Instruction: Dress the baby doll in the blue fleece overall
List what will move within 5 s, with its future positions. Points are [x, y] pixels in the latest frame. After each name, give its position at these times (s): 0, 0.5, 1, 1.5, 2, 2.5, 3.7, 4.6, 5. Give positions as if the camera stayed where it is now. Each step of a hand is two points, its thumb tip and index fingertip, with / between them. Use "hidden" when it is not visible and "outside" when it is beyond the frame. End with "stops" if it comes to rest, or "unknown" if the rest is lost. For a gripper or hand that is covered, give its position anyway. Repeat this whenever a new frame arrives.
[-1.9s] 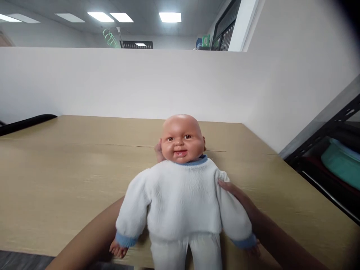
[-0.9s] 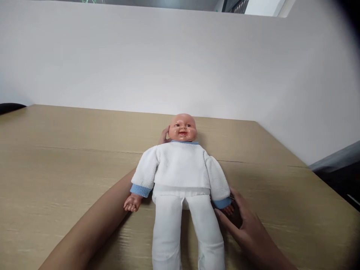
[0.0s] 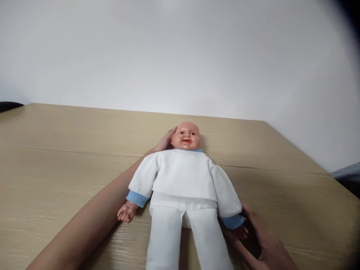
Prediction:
baby doll in white top: [183, 194] [184, 194] [184, 194] [184, 194] [184, 194] [184, 191] [189, 248] stops
left hand: [177, 126]/[192, 132] [177, 126]/[184, 124] [178, 129]/[183, 125] [178, 129]/[185, 126] [179, 129]/[186, 127] [180, 128]/[192, 134] unknown

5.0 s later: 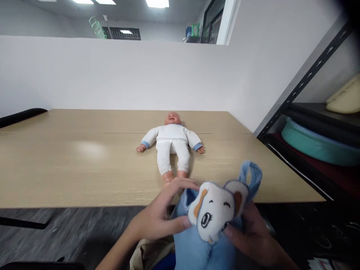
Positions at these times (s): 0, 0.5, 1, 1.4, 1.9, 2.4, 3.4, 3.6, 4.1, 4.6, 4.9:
blue fleece overall: [209, 231] [189, 161] [181, 144] [176, 132] [179, 134] [175, 129] [176, 133] [178, 131] [177, 130] [173, 128] [173, 127]
left hand: [193, 230]/[199, 191] [187, 144]/[194, 135] [186, 128]/[184, 128] [177, 110]/[175, 113] [175, 105]/[173, 108] [173, 99]/[170, 104] [174, 132]/[174, 130] [171, 129]/[170, 130] [166, 139]/[164, 138] [158, 145]/[162, 143] [163, 137]/[161, 136]
right hand: [219, 226]/[217, 194] [199, 147]/[199, 134] [194, 119]/[202, 119] [201, 108]/[198, 113] [201, 105]/[198, 108] [191, 132]/[191, 128] [184, 142]/[174, 133] [185, 133]/[175, 126] [185, 133]/[174, 126] [186, 135]/[176, 134] [184, 132]/[173, 135]

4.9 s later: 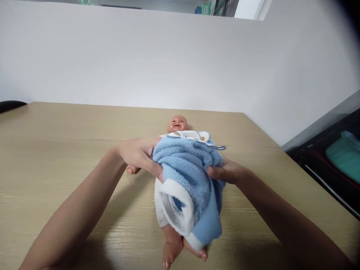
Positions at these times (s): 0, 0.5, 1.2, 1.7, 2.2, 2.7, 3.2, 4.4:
blue fleece overall: [190, 182] [194, 172] [196, 213] [191, 246] [186, 219] [182, 206] [179, 219] [183, 198]
left hand: [166, 196]/[161, 183] [168, 179]/[167, 170] [191, 242]/[188, 205] [170, 250]/[172, 231] [169, 215]/[167, 210] [168, 206]/[168, 194] [165, 219]/[160, 213] [162, 201]/[165, 189]

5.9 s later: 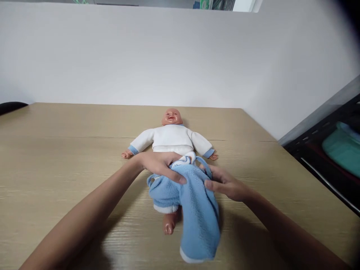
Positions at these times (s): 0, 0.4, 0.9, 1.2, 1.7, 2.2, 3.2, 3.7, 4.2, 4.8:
blue fleece overall: [188, 195] [193, 196] [191, 195] [188, 189] [189, 186] [187, 182] [189, 200] [189, 210] [190, 208] [185, 189]
left hand: [187, 186]/[185, 179] [179, 209]/[191, 195] [184, 199]/[193, 191] [181, 205]/[193, 193] [184, 195]/[191, 192] [187, 200]/[204, 180] [182, 213]/[197, 198] [184, 211]/[191, 188] [183, 212]/[194, 186] [185, 201]/[192, 183]
right hand: [205, 188]/[194, 181] [206, 180]/[199, 178] [210, 201]/[202, 196] [203, 176]/[191, 178] [219, 194]/[202, 193] [200, 183]/[193, 173] [200, 205]/[203, 188] [199, 228]/[202, 224] [208, 216]/[206, 205] [207, 191]/[205, 181]

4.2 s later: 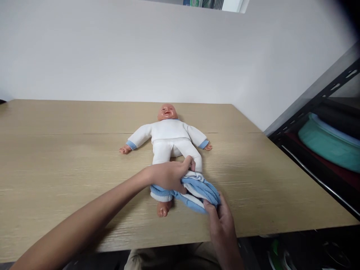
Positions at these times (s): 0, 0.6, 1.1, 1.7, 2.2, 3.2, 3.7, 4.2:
blue fleece overall: [189, 191] [184, 175] [177, 175] [173, 168] [173, 168] [173, 161] stops
left hand: [184, 194]/[191, 172] [185, 183]/[190, 169] [167, 182]/[168, 167] [158, 153]/[154, 152] [156, 150]/[156, 155] [151, 148]/[151, 147] [149, 145]/[149, 145] [156, 146]/[156, 145]
right hand: [205, 196]/[203, 189] [203, 175]/[202, 167] [201, 179]/[196, 168] [191, 150]/[190, 152] [189, 152]/[186, 153] [193, 155]/[190, 147] [192, 142]/[186, 140] [192, 138]/[183, 143]

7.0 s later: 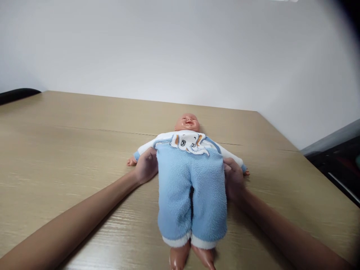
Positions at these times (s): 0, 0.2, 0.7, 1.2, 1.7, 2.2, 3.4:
left hand: [160, 151]/[159, 152] [159, 147]/[161, 149] [165, 146]/[162, 150] [162, 139]/[161, 147] [163, 142]/[162, 147] [160, 143]/[160, 144] [151, 140]/[152, 143]
right hand: [218, 157]/[219, 168] [219, 158]/[220, 165] [211, 156]/[206, 156] [203, 148]/[201, 148] [204, 142]/[205, 147] [168, 133]/[167, 130] [161, 135]/[162, 136]

